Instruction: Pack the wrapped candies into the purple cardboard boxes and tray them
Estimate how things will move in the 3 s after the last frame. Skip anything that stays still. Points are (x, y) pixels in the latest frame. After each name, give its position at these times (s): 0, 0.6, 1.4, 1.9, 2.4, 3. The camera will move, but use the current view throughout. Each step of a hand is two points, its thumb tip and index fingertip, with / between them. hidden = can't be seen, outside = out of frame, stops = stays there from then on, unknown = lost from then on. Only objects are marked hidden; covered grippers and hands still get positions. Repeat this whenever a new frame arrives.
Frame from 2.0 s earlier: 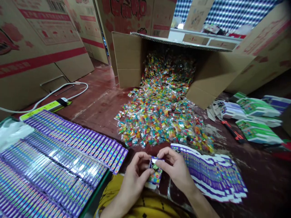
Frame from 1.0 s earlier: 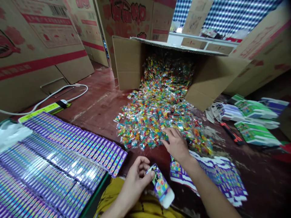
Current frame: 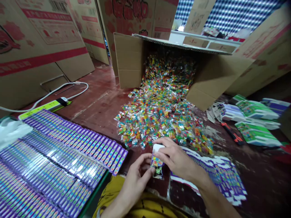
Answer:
small purple candy box: (157, 165) (157, 170) (157, 171) (153, 170) (128, 166) (127, 165)
left hand: (155, 167)/(155, 157) (157, 172)/(154, 159) (155, 174)/(153, 154) (152, 168)/(149, 154) (113, 158)/(109, 154) (174, 196)/(182, 193)
right hand: (157, 152)/(156, 160) (161, 158)/(160, 159) (157, 155)/(160, 158) (158, 199)/(156, 150) (122, 185)/(129, 152) (183, 146)/(181, 146)

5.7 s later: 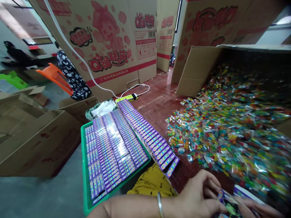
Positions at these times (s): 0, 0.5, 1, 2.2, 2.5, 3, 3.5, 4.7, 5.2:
small purple candy box: (231, 207) outside (228, 216) (225, 192) (225, 200) (220, 198) (222, 207) (183, 178) (170, 166)
left hand: outside/(223, 190) outside/(230, 194) (226, 206)/(225, 195) (219, 200)/(211, 190) (225, 203)/(216, 191) (223, 206)/(215, 183) (221, 211)/(211, 188) (144, 130)/(143, 122) (117, 103)/(116, 101)

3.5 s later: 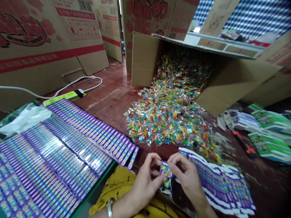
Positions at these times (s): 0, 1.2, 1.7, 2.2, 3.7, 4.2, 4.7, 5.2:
small purple candy box: (166, 176) (141, 166) (136, 160) (138, 161) hidden hidden hidden (142, 162)
long row of purple boxes: (92, 127) (92, 127) (89, 131) (96, 132) (99, 134) (90, 130) (91, 128) (91, 131)
left hand: (168, 178)/(161, 164) (84, 137)/(81, 126) (43, 107)/(40, 104) (64, 103)/(60, 100) (52, 105)/(46, 99) (48, 131)/(49, 120) (56, 128)/(59, 118) (59, 141)/(55, 129)
right hand: (169, 164)/(171, 167) (138, 178)/(144, 149) (131, 164)/(136, 141) (137, 164)/(133, 146) unknown

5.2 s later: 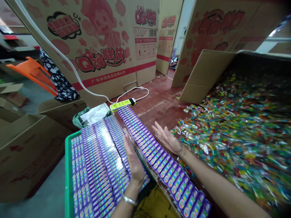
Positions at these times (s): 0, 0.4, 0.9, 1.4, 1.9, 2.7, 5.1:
long row of purple boxes: (148, 146) (149, 144) (150, 146) (152, 145) (151, 144) (155, 148) (153, 152)
left hand: (127, 150)/(123, 135) (140, 150)/(132, 134) (140, 153)/(131, 135) (165, 175)/(150, 145) (164, 177)/(149, 146) outside (130, 111)/(128, 108)
right hand: (166, 125)/(155, 122) (160, 129)/(149, 125) (166, 130)/(155, 123) (178, 143)/(164, 134) (182, 143)/(165, 134) (219, 206)/(204, 177) unknown

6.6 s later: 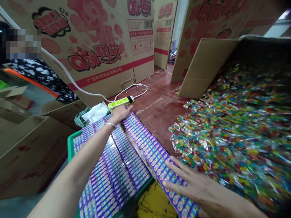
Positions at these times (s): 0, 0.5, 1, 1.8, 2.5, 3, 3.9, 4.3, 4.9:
long row of purple boxes: (149, 149) (147, 150) (146, 151) (144, 150) (134, 153) (109, 159) (84, 167) (74, 172) (73, 175)
left hand: (128, 110)/(125, 108) (128, 110)/(125, 107) (128, 112)/(126, 108) (128, 112)/(125, 109) (120, 113)/(117, 110) (92, 120)/(89, 117) (78, 134)/(75, 132) (73, 135)/(70, 133) (79, 136)/(77, 133)
right hand: (203, 199)/(167, 185) (185, 203)/(161, 205) (186, 203)/(161, 205) (173, 212)/(165, 211) outside outside outside outside outside

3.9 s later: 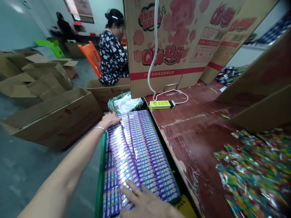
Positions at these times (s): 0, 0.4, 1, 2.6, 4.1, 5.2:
long row of purple boxes: (121, 154) (113, 155) (109, 156) (109, 160) stops
left hand: (117, 118)/(115, 115) (113, 118)/(111, 114) (116, 120)/(114, 116) (104, 149)/(99, 140) (103, 165)/(100, 158) (100, 159)/(94, 151)
right hand: outside/(124, 214) outside/(107, 213) (94, 217)/(96, 210) outside/(92, 209) outside/(94, 206) outside/(98, 215)

